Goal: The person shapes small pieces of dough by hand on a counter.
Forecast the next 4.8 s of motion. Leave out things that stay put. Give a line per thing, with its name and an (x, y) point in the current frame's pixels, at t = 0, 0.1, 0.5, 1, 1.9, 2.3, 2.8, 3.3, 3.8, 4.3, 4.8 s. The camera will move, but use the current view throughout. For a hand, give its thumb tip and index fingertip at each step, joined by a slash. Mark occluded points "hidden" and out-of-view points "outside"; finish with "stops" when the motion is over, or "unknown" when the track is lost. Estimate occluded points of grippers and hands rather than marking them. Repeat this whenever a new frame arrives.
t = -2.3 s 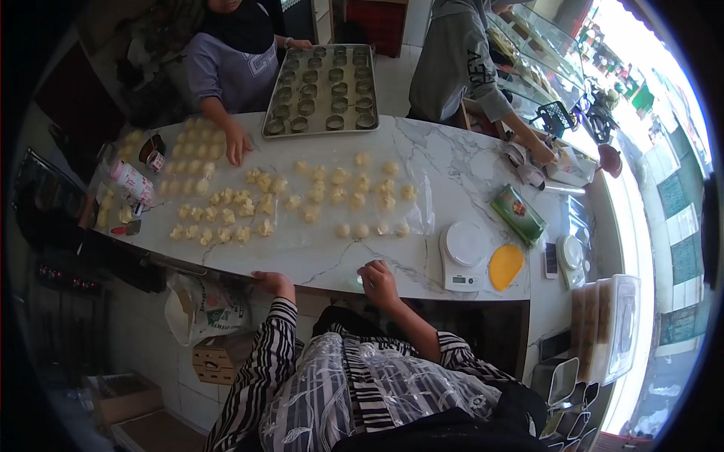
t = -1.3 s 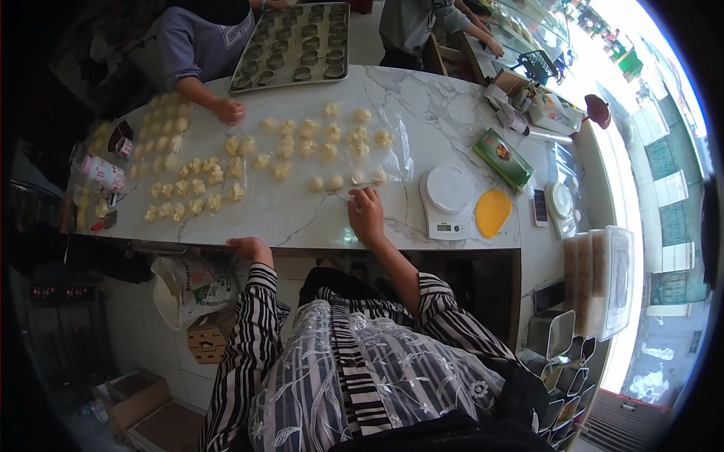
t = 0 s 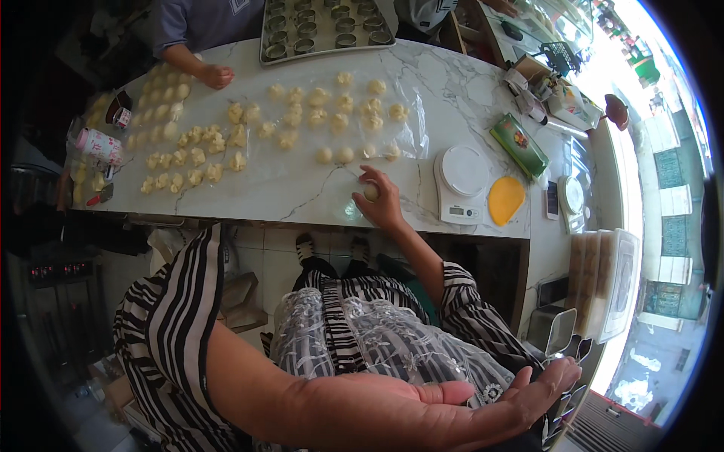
small round dough ball: (371, 192) (370, 190) (371, 190) (370, 190) (371, 188) (362, 193) (366, 182) (356, 192) (387, 196) (361, 182) (350, 194)
left hand: (498, 409)/(557, 390) (494, 404)/(552, 381) (438, 420)/(491, 384) (438, 412)/(494, 392) (357, 389)/(426, 403) (287, 269)/(297, 248) (256, 283)/(255, 278) (259, 270)/(258, 269) (272, 268)/(272, 270) stops
right hand: (360, 192)/(359, 171) (364, 191)/(370, 155) (375, 205)/(362, 175) (355, 213)/(378, 177) (361, 180)/(370, 160) (356, 185)/(358, 167) (363, 168)/(369, 149) (354, 184)/(356, 167) (388, 183)/(392, 170) (367, 173)/(365, 165) (346, 183)/(344, 179)

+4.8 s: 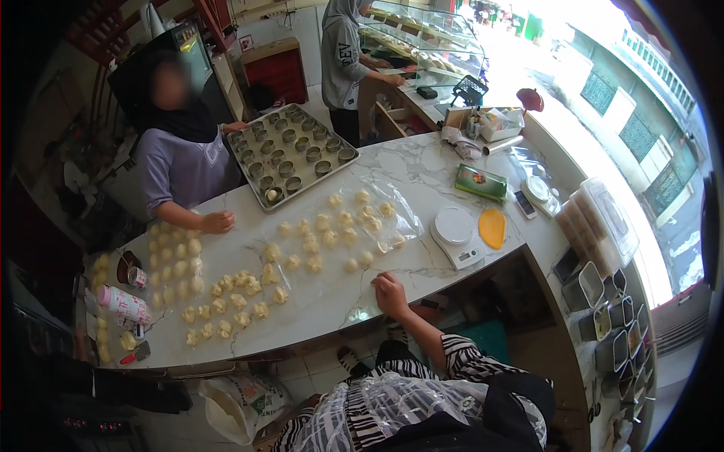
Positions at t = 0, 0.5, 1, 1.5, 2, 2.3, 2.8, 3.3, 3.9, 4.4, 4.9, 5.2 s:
small round dough ball: (384, 289) (383, 281) (395, 277) (389, 280) (395, 277) (407, 267) (403, 282) (395, 269) (410, 277) (399, 280) (400, 281) (395, 284)
left hand: (328, 383)/(328, 384) (330, 383)/(329, 383) (327, 390)/(326, 389) (324, 394)/(324, 393) (328, 395)/(328, 395) (325, 393)/(326, 393) (327, 401)/(328, 400) (322, 396)/(322, 398) (326, 397)/(324, 400) (326, 402)/(323, 402) (326, 396)/(327, 398) (325, 391)/(326, 391)
right hand: (376, 282)/(373, 280) (378, 274)/(377, 271) (389, 275)/(391, 262) (392, 287)/(382, 280) (388, 280)/(385, 253) (396, 262)/(398, 247) (395, 272)/(399, 257) (388, 261)/(390, 251) (400, 268)/(404, 255) (389, 272)/(394, 258) (407, 291)/(396, 268) (402, 290)/(388, 282)

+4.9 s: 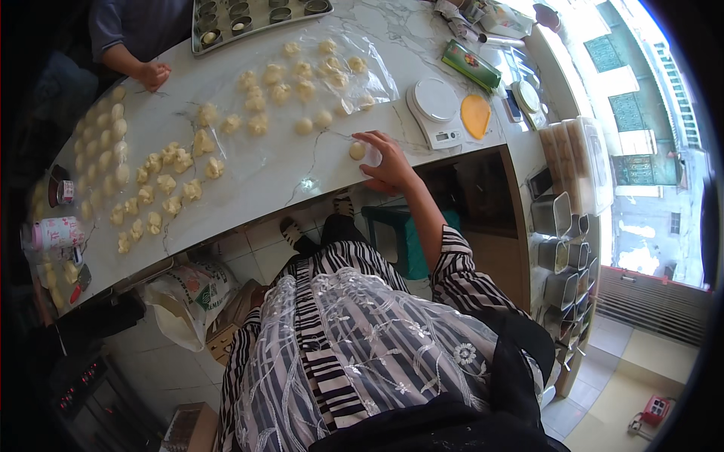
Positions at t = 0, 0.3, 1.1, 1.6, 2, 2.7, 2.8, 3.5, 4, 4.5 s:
small round dough ball: (358, 150) (351, 153) (311, 155) (284, 137) (293, 153) (290, 135) (299, 138) (345, 154) (328, 161) (357, 145)
clear plastic sheet: (308, 88) (308, 88) (303, 92) (295, 80) (292, 79) (307, 68) stops
left hand: (270, 280)/(271, 282) (269, 274)/(270, 274) (262, 150)/(259, 144) (237, 108)/(233, 109) (231, 98)/(227, 99) (233, 101)/(230, 101) (230, 102)/(226, 102) (228, 120)/(224, 121) stops
right hand: (365, 163)/(355, 134) (359, 161)/(343, 151) (308, 160)/(303, 126) (287, 141)/(265, 98) (283, 144)/(278, 134) (289, 140)/(283, 140) (295, 142)/(289, 139) (333, 147)/(333, 123) (319, 153)/(316, 143) (347, 137)/(347, 129)

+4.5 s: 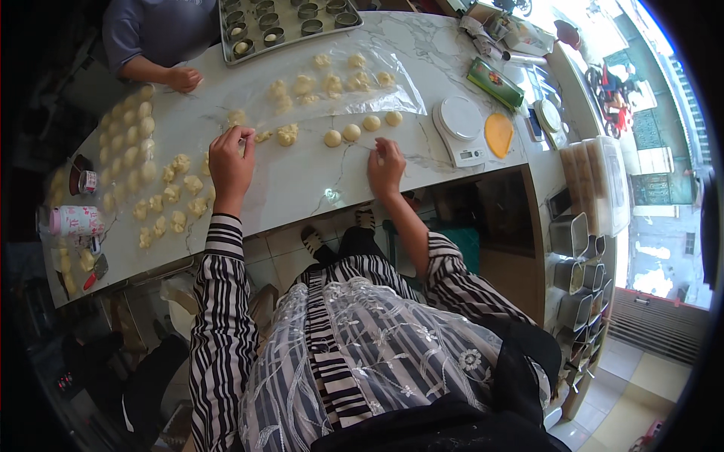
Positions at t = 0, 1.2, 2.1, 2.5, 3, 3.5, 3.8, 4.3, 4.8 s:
small round dough ball: (381, 159) (362, 165) (370, 172) (374, 167) (383, 150) (378, 172) (380, 154) (382, 165) (379, 168)
right hand: (372, 151)/(372, 142) (354, 157)/(352, 149) (377, 181)/(362, 166) (368, 163)/(376, 146) (377, 145)/(376, 137) (370, 158)/(370, 149) (373, 144)/(374, 134) (372, 158)/(377, 144) (381, 180)/(371, 162)

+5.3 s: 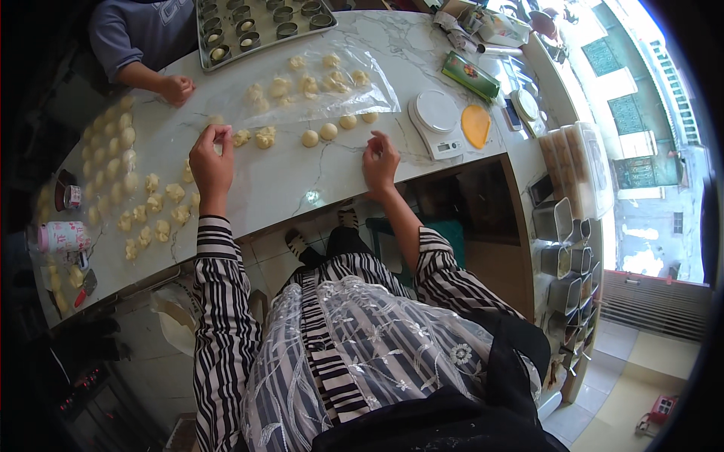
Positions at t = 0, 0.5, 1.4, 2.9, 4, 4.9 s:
small round dough ball: (376, 154) (366, 140) (364, 161) (281, 157) stops
small round dough ball: (369, 116) (369, 116) (369, 116) (373, 116) (352, 171) (358, 148)
clear plastic sheet: (311, 87) (319, 82) (315, 86) (314, 85) (289, 104) (289, 104)
left hand: (229, 127)/(226, 126) (229, 124)/(226, 125) (227, 125)/(224, 125) (227, 117)/(225, 119) (284, 200)/(266, 179) (291, 203)/(275, 181)
right hand: (365, 143)/(364, 131) (365, 134)/(364, 122) (364, 177)/(355, 149) (383, 120)/(370, 102) (349, 159)/(347, 152) (356, 136)/(356, 127)

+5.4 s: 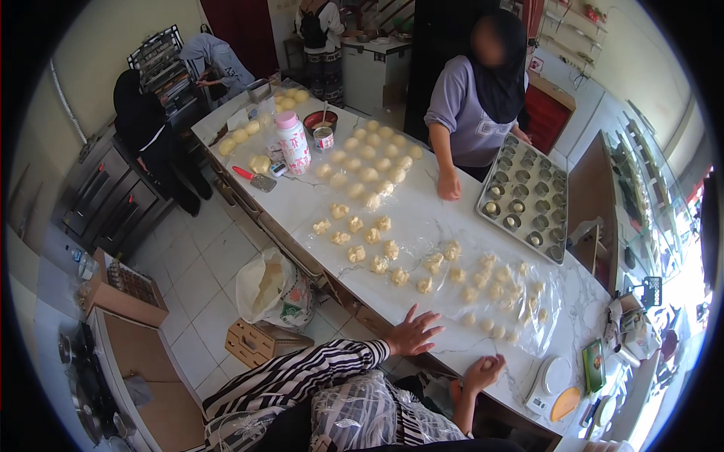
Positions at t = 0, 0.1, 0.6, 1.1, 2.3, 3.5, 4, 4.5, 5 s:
small round dough ball: (488, 365) (500, 375) (505, 360) (488, 372) (490, 356) (488, 360) (495, 358) (490, 363) (507, 365)
left hand: (435, 342)/(445, 323) (434, 343)/(445, 324) (434, 345)/(445, 327) (431, 344)/(443, 325) (431, 341)/(440, 323) (426, 334)/(433, 315) stops
right hand: (491, 357)/(503, 351) (499, 364)/(513, 359) (506, 351)/(525, 345) (489, 363)/(511, 355) (489, 347)/(512, 335) (484, 363)/(486, 349) (494, 351)/(510, 343) (491, 355)/(502, 345) (507, 355)/(518, 347)

